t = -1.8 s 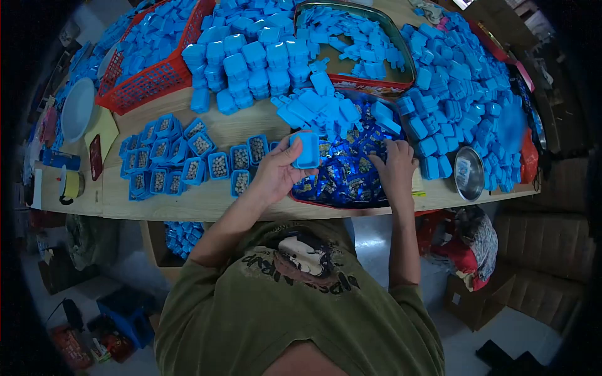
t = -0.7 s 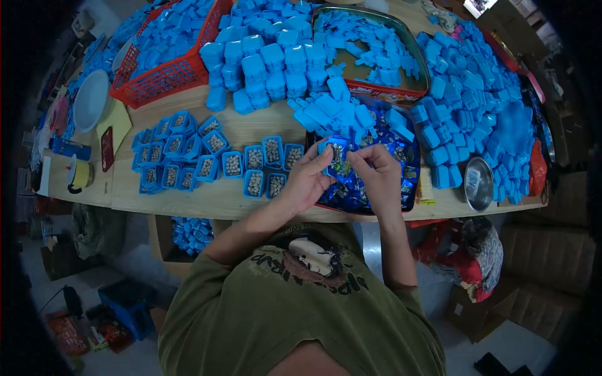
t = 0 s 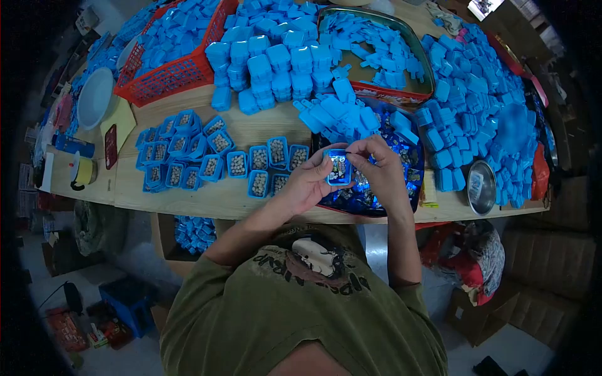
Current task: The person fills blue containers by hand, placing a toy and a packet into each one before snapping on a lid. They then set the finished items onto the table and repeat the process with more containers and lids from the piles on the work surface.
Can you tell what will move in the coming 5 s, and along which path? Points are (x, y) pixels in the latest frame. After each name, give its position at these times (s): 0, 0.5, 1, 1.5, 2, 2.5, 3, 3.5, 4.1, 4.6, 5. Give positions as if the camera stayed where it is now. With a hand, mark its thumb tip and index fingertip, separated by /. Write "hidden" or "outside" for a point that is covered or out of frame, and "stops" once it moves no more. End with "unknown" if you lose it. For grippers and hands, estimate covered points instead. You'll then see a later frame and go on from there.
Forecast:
blue plastic container: (338, 167) (332, 164) (324, 160) (300, 152) (314, 150) (323, 157) (323, 157) (321, 160) (320, 162) (320, 162) (316, 157)
blue foil packet: (338, 167) (335, 164) (325, 161) (299, 151) (313, 149) hidden hidden hidden hidden hidden hidden
blue lid with tabs: hidden hidden hidden hidden (359, 122) (326, 154) (326, 153) (325, 158) (323, 161) (322, 161) (317, 155)
left hand: (326, 156)/(343, 146) (323, 154)/(339, 143) (315, 150)/(332, 140) (280, 143)/(304, 135) (293, 136)/(321, 130) (304, 143)/(330, 139) (305, 145)/(328, 136) (304, 145)/(332, 138) (310, 151)/(330, 142) (325, 159)/(329, 141) (317, 152)/(321, 134)
right hand: (348, 160)/(351, 152) (335, 174)/(336, 158) (333, 166)/(333, 155) (306, 109)/(309, 99) (366, 89)/(367, 91) (323, 123)/(326, 123) (325, 120)/(330, 120) (321, 130)/(330, 129) (320, 136)/(330, 130) (322, 138)/(333, 133) (340, 137)/(348, 132)

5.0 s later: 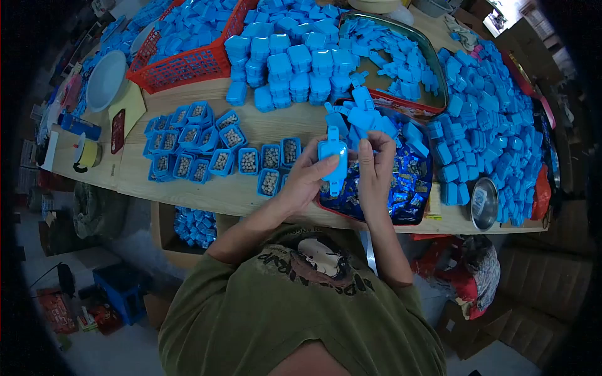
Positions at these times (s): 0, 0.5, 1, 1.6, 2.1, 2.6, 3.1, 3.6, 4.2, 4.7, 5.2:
blue plastic container: (332, 162) (336, 153) (333, 159) (337, 160) (341, 162) (342, 177) (346, 188) (344, 150) (337, 168) (347, 169) (354, 195)
blue lid with tabs: (333, 160) (336, 150) (331, 155) (336, 156) (342, 158) (342, 174) (347, 186) (345, 146) (337, 164) (346, 164) (355, 193)
left hand: (334, 157)/(338, 139) (331, 150)/(338, 129) (336, 148)/(333, 128) (335, 152)/(341, 130) (349, 176)/(344, 128) (344, 203)/(363, 192) (345, 214)/(363, 204) (334, 147)/(332, 120) (346, 189)/(355, 140) (350, 186)/(369, 160) (351, 215)/(382, 219)
right hand: (358, 144)/(365, 139) (342, 166)/(343, 150) (335, 173)/(346, 151) (336, 176)/(349, 155) (349, 166)/(356, 150) (350, 192)/(354, 183) (352, 202)/(345, 176) (351, 170)/(362, 145) (355, 172)/(361, 160) (367, 179)/(374, 164) (360, 210)/(353, 173)

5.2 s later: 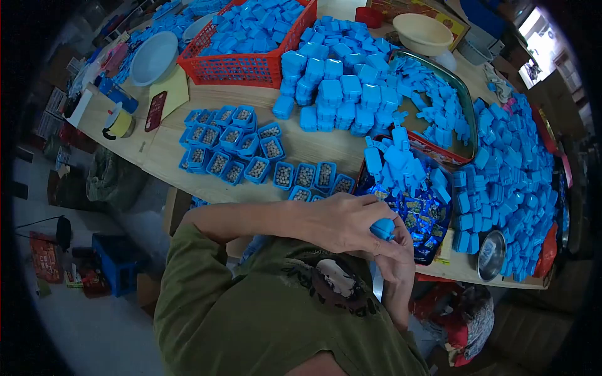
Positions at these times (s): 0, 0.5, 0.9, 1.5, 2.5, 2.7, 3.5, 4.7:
blue plastic container: (382, 228) (332, 145) (283, 92) stops
blue lid with tabs: (383, 227) (333, 143) (283, 89) stops
blue container of beige beads: (269, 133) (269, 133) (269, 133) (269, 133) (303, 123) (327, 144) (380, 192) (375, 196)
left hand: (376, 245)/(404, 254) (338, 152)/(340, 129) (289, 85)/(282, 87) (269, 116)/(266, 106) (298, 123)/(293, 120) (325, 137)/(322, 131) (378, 183)/(389, 176) (377, 186)/(386, 179)
right hand: (383, 242)/(382, 208) (376, 216)/(379, 193) (379, 215)/(383, 197) (390, 212)/(391, 202) (434, 190)/(443, 188) (446, 187)/(453, 184) (399, 180)/(401, 178) (417, 212)/(426, 207)

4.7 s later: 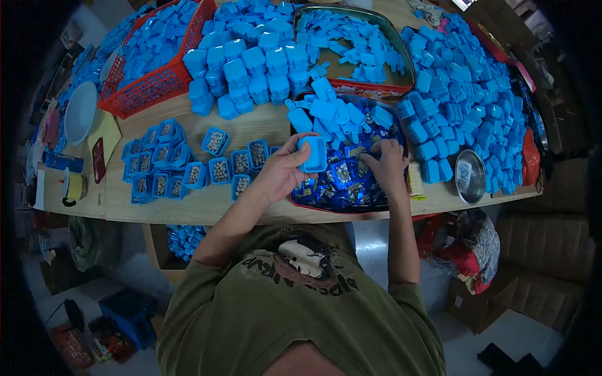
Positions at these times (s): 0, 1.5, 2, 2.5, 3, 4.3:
blue container of beige beads: (309, 157) (320, 162) (315, 162) (308, 157) stops
blue plastic inner tray: (312, 154) (323, 159) (319, 160) (313, 156) stops
blue foil packet: (357, 152) (327, 158) (323, 161) (320, 157) (322, 157) (311, 154)
left hand: (304, 145)/(316, 135) (315, 150)/(327, 140) (312, 149)/(327, 136) (300, 140)/(322, 132) (303, 141)/(320, 132) (296, 138)/(318, 134)
right hand: (367, 157)/(376, 148) (339, 152)/(342, 140) (329, 158)/(330, 148) (317, 181)/(318, 147) (316, 179)/(324, 138) (364, 122)/(370, 108)

